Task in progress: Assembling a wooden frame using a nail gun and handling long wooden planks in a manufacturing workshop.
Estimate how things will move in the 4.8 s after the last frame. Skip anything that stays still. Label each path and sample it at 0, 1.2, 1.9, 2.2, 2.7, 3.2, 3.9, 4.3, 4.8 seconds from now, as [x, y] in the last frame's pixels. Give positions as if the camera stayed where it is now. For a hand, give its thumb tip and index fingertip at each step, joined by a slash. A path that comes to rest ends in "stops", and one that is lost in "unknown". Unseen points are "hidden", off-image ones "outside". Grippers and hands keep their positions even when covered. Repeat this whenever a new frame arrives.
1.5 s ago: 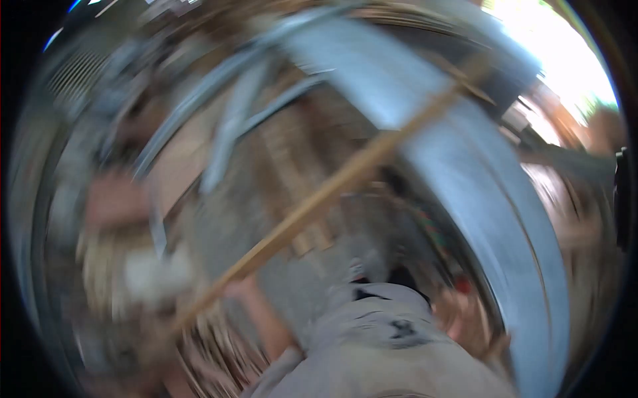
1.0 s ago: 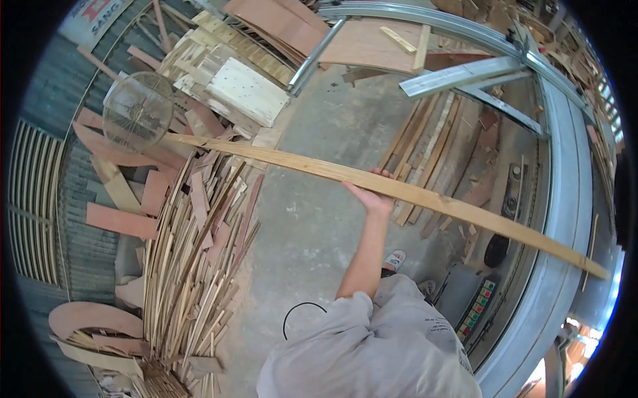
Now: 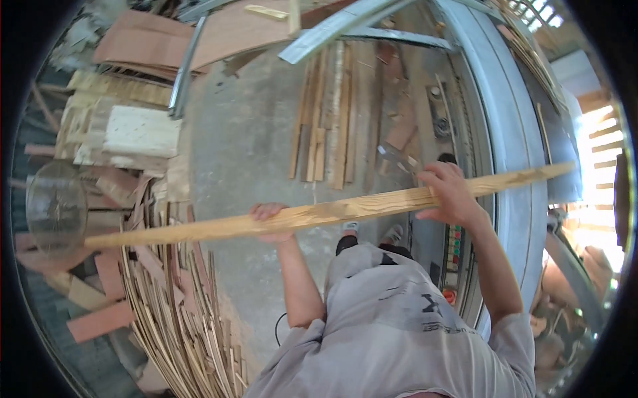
long wooden plank: [334, 212] [281, 324] [204, 304] [176, 313] [218, 361] [270, 353] [267, 365] [291, 351] [283, 354]
left hand: [249, 215]/[250, 214] [230, 254]/[245, 258] [158, 246]/[178, 244] [94, 232]/[112, 207] [144, 248]/[158, 254] [145, 306]/[164, 306] [162, 356]/[196, 345] [198, 323]/[235, 335] [199, 274]/[232, 262]
right hand: [426, 212]/[427, 178] [322, 388]/[341, 381] [261, 371]/[272, 366] [260, 381]/[270, 377] outside [297, 351]/[312, 351] [306, 364]/[312, 365] [319, 390]/outside [317, 383]/[317, 377]

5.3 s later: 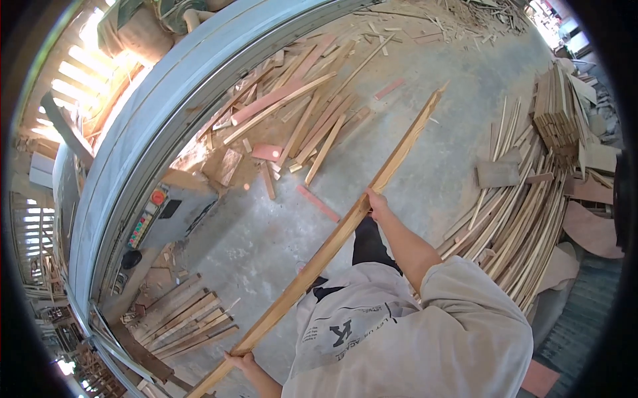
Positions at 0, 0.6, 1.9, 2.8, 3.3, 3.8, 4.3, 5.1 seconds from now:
long wooden plank: [317, 265] [371, 92] hidden hidden hidden hidden hidden hidden
left hand: [221, 352]/[229, 346] [260, 209]/[260, 214] [438, 39]/[435, 42] [512, 47]/[505, 44] [525, 39]/[521, 39] [529, 40]/[526, 40] [539, 40]/[536, 40] [549, 40]/[548, 40]
right hand: [366, 189]/[368, 193] [409, 53]/[404, 56] [513, 100]/[510, 103] [529, 58]/[527, 62] [536, 60]/[535, 64] [543, 55]/[543, 57] [546, 54]/[545, 57] [554, 52]/[553, 55]

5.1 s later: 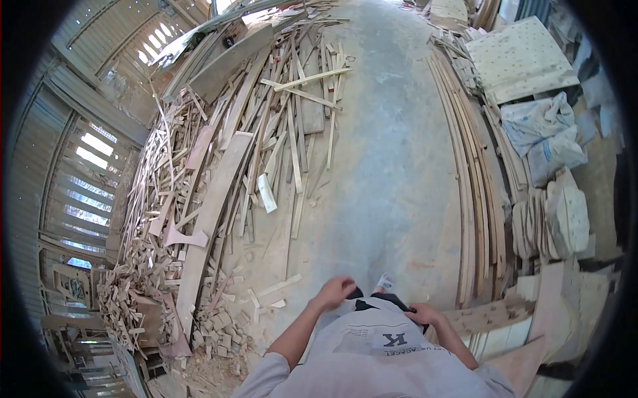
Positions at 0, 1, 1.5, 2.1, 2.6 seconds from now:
left hand: [354, 285]/[352, 282] outside outside outside outside
right hand: [404, 314]/[410, 312] [456, 121]/[456, 124] [422, 28]/[424, 31] [420, 30]/[422, 33] outside

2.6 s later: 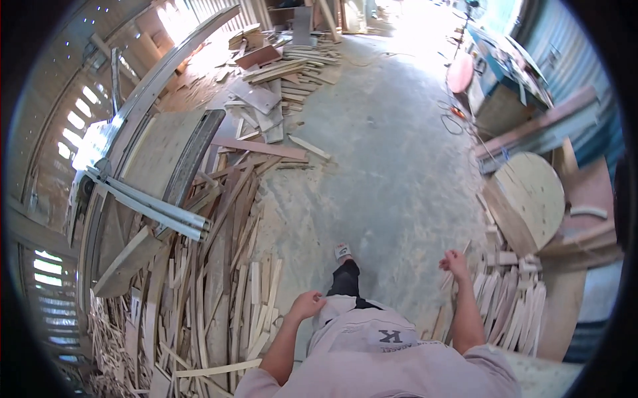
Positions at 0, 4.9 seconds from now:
left hand: [325, 299]/[320, 294] [109, 181]/[107, 187]
right hand: [443, 255]/[440, 259] [176, 162]/[178, 161]

